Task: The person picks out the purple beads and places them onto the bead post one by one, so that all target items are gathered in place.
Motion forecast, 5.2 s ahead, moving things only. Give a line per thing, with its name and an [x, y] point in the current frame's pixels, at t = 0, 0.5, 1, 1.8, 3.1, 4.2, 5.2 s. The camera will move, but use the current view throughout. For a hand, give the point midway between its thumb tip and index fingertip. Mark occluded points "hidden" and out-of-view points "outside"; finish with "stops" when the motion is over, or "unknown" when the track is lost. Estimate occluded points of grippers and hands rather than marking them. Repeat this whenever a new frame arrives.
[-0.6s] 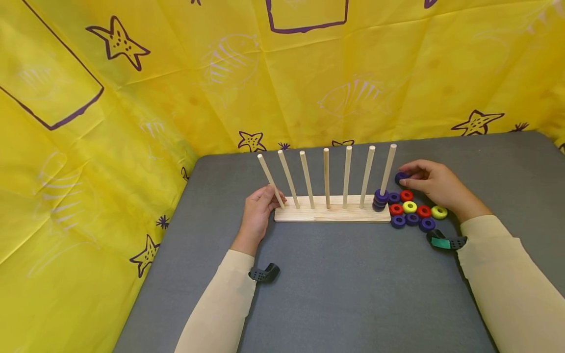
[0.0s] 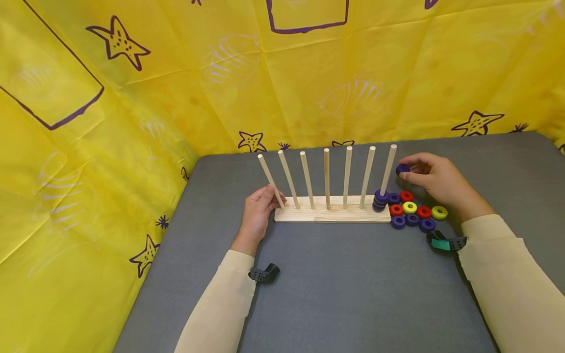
purple ring bead: [403, 170] [403, 160] [402, 152] [407, 140] [392, 149] [383, 190] [383, 190]
right hand: [399, 169] [399, 161] [399, 154] [409, 142] [394, 153] [396, 152] [418, 142]

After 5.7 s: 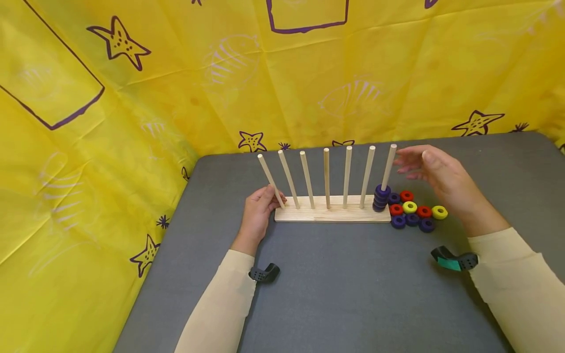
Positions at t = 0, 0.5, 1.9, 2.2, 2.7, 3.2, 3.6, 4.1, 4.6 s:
purple ring bead: [394, 198] [394, 198] [395, 189] [395, 187] [396, 185] [397, 177] [398, 175] [400, 170] [403, 164]
right hand: [408, 154] [399, 171] [389, 191] [388, 190] [390, 186] [394, 178] [393, 177] [395, 172] [399, 167]

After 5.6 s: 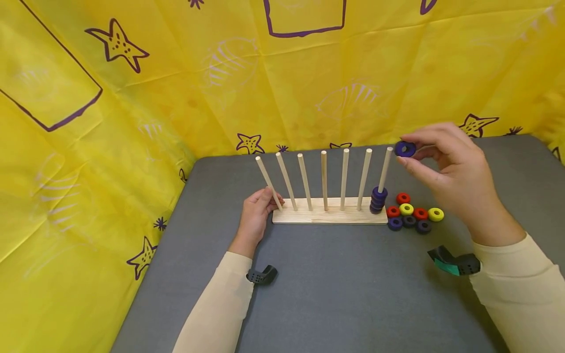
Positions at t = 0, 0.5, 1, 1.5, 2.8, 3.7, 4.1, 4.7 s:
purple ring bead: [405, 149] [394, 148] [392, 148] [389, 150] [381, 187] stops
right hand: [401, 152] [388, 150] [390, 153] [387, 154] [392, 155] [437, 155] [436, 174] [434, 200]

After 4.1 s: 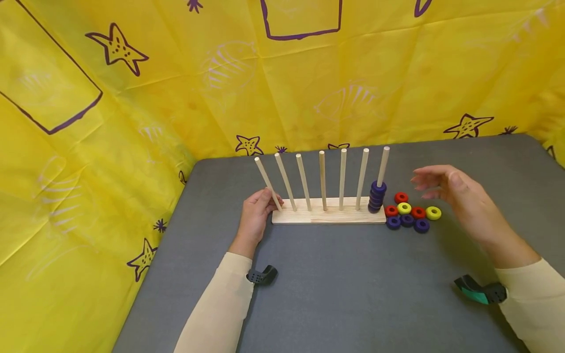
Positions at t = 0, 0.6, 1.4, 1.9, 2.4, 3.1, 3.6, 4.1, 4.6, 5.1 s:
purple ring bead: [421, 226] [421, 226] [421, 226] [416, 232] [417, 233] [419, 230] [419, 227] [417, 223] [418, 215] [413, 202]
right hand: [432, 173] [431, 199] [429, 211] [412, 231] [411, 236] [412, 233] [413, 231] [413, 227] [414, 220] [409, 208]

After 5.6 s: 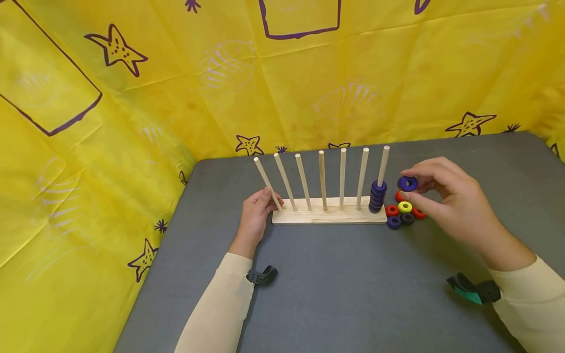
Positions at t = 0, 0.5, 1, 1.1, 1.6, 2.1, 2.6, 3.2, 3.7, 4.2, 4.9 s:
purple ring bead: [407, 183] [401, 167] [394, 154] [393, 153] [391, 148] [389, 147] [387, 149] [379, 180] stops
right hand: [406, 191] [399, 175] [393, 161] [392, 159] [388, 154] [386, 151] [384, 153] [384, 156] [386, 156] [388, 159] [407, 166]

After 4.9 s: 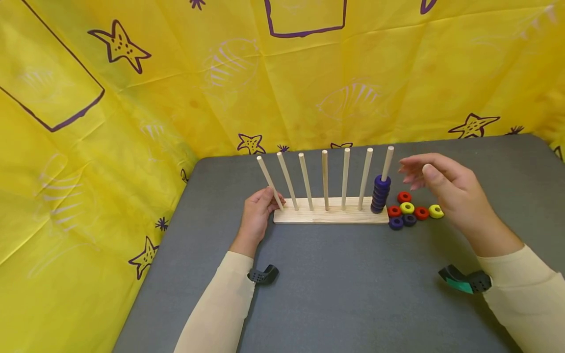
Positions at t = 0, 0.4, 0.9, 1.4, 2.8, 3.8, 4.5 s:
right hand: [411, 167] [421, 176] [422, 188] [424, 200] [401, 231] [403, 225] [407, 221]

